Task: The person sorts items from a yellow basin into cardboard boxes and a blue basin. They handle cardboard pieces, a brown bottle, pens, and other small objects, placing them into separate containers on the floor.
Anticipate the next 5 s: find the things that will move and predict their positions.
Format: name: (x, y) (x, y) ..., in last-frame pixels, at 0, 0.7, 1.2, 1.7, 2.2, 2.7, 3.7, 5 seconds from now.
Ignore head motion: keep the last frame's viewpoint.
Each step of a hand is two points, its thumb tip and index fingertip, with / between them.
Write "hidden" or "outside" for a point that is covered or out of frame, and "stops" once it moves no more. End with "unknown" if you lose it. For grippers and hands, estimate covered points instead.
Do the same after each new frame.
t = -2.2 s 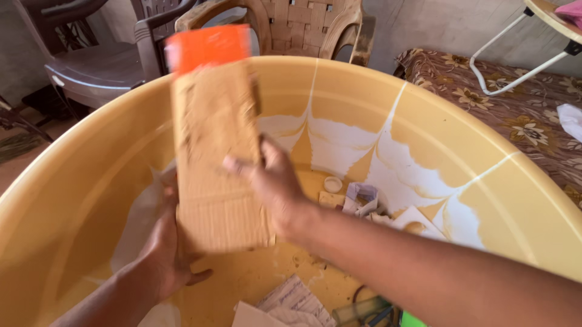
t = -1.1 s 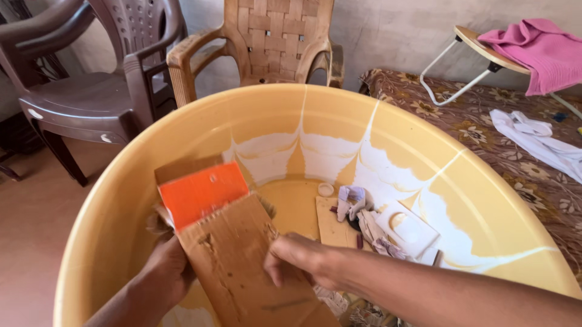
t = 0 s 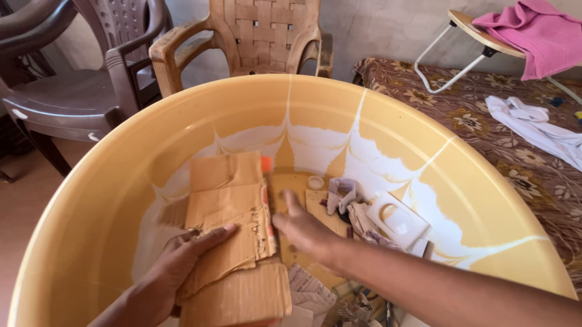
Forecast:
stack of torn brown cardboard pieces with an orange edge: (232, 238) (214, 203) (187, 194) outside outside hidden hidden hidden
left hand: (227, 231)/(227, 240) (208, 215)/(212, 221) (181, 187)/(189, 195) outside outside unknown
right hand: (278, 222)/(290, 196) (229, 231)/(224, 210) (220, 178)/(206, 142) outside outside unknown

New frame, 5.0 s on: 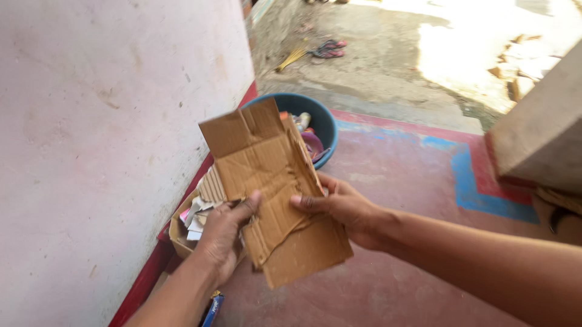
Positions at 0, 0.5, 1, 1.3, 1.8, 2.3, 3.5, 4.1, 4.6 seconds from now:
stack of torn brown cardboard pieces with an orange edge: (271, 191) (253, 143) (220, 182) (227, 167) (196, 171) (209, 188) (206, 182) (212, 167) (218, 206)
left hand: (254, 192)/(261, 193) (160, 214)/(185, 219) (216, 229)/(199, 219) (227, 232)/(202, 223) (215, 221)/(191, 208) (165, 230)/(154, 229) (153, 202)/(207, 184) (201, 183)/(198, 168) (222, 200)/(209, 193)
right hand: (291, 202)/(284, 183) (264, 144)/(266, 133) (234, 187)/(233, 175) (237, 174)/(237, 165) (216, 172)/(208, 158) (217, 175)/(197, 169) (215, 177)/(214, 176) (235, 159)/(234, 160) (237, 153)/(229, 143)

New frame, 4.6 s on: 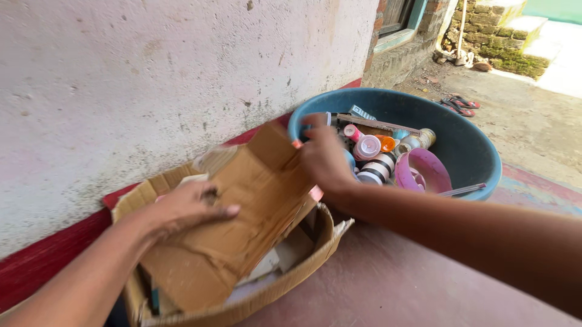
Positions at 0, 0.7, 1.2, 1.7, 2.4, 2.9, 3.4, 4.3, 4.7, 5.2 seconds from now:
stack of torn brown cardboard pieces with an orange edge: (235, 218) (244, 232) (233, 224) (216, 234) (221, 245) (236, 238) (234, 235) (237, 239) (220, 240) (218, 239)
left hand: (245, 210)/(234, 193) (241, 232)/(211, 206) (222, 289)/(222, 215) (211, 293)/(199, 223) (216, 228)/(187, 207) (244, 270)/(228, 226) (249, 298)/(226, 232) (243, 278)/(218, 226) (236, 305)/(231, 256) (241, 284)/(213, 258)
right hand: (310, 139)/(304, 121) (295, 201)/(273, 152) (239, 253)/(236, 202) (238, 293)/(225, 212) (219, 207)/(219, 192) (227, 202)/(224, 172) (202, 204)/(214, 178) (278, 244)/(283, 203) (271, 254)/(274, 210) (272, 249)/(271, 217)

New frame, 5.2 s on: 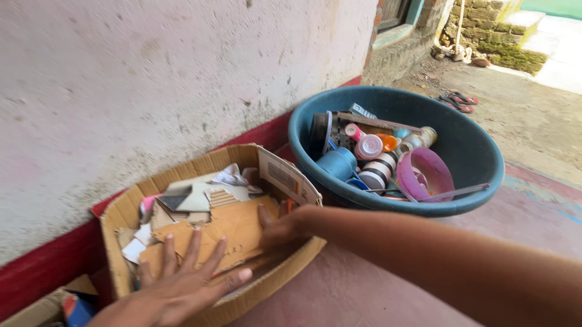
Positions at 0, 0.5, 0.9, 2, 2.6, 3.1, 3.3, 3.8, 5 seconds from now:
stack of torn brown cardboard pieces with an orange edge: (218, 234) (206, 226) (207, 203) (195, 232) stops
left hand: (240, 275)/(214, 253) (258, 297)/(233, 217) (244, 239)/(201, 175) (172, 175)/(139, 108) (165, 215)/(145, 150) (238, 191)/(217, 143) (210, 181)/(196, 122) outside unknown
right hand: (271, 244)/(269, 214) (244, 226)/(238, 196) (226, 204)/(224, 176) (180, 156)/(167, 101) (203, 173)/(190, 123) (238, 182)/(218, 131) (240, 163)/(226, 98) outside unknown

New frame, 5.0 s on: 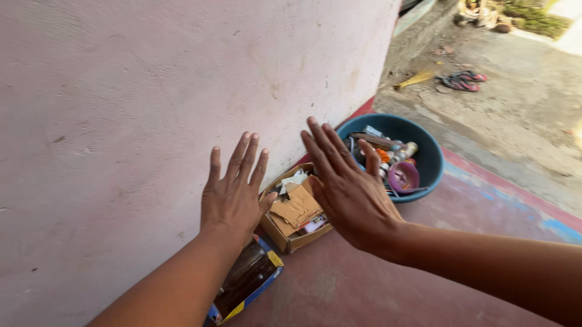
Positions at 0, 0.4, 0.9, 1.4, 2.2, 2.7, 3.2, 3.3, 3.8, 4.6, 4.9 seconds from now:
left hand: (275, 193)/(268, 148) (254, 205)/(258, 156) (245, 270)/(255, 214) outside outside outside unknown
right hand: (311, 181)/(308, 131) (283, 206)/(281, 161) (297, 301)/(294, 244) outside unknown

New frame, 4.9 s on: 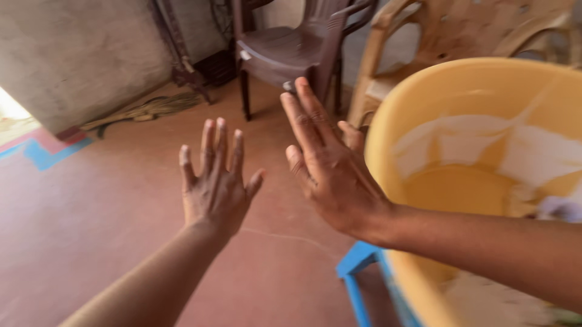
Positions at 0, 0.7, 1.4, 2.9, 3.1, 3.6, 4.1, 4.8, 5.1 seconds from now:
bunch of flat folded papers: (486, 304) (486, 304) (486, 304) (449, 259) (428, 272) (430, 264) (438, 262) (441, 253) (443, 247)
crumpled grey-white paper: hidden hidden outside outside outside outside (538, 284) (520, 299) (524, 302)
left hand: (264, 171)/(238, 129) (527, 155)/(513, 119) (459, 276)/(444, 213) (420, 231)/(418, 239) (409, 232)/(402, 252) (389, 225)/(401, 246) (401, 221)/(409, 239) (408, 214)/(414, 232) (410, 209)/(416, 227)
right hand: (292, 150)/(290, 92) (531, 161)/(548, 105) (503, 233)/(488, 189) (482, 277)/(443, 243) (487, 274)/(456, 232) outside (518, 256)/(499, 243) (492, 290)/(499, 281) (500, 302)/(502, 289)

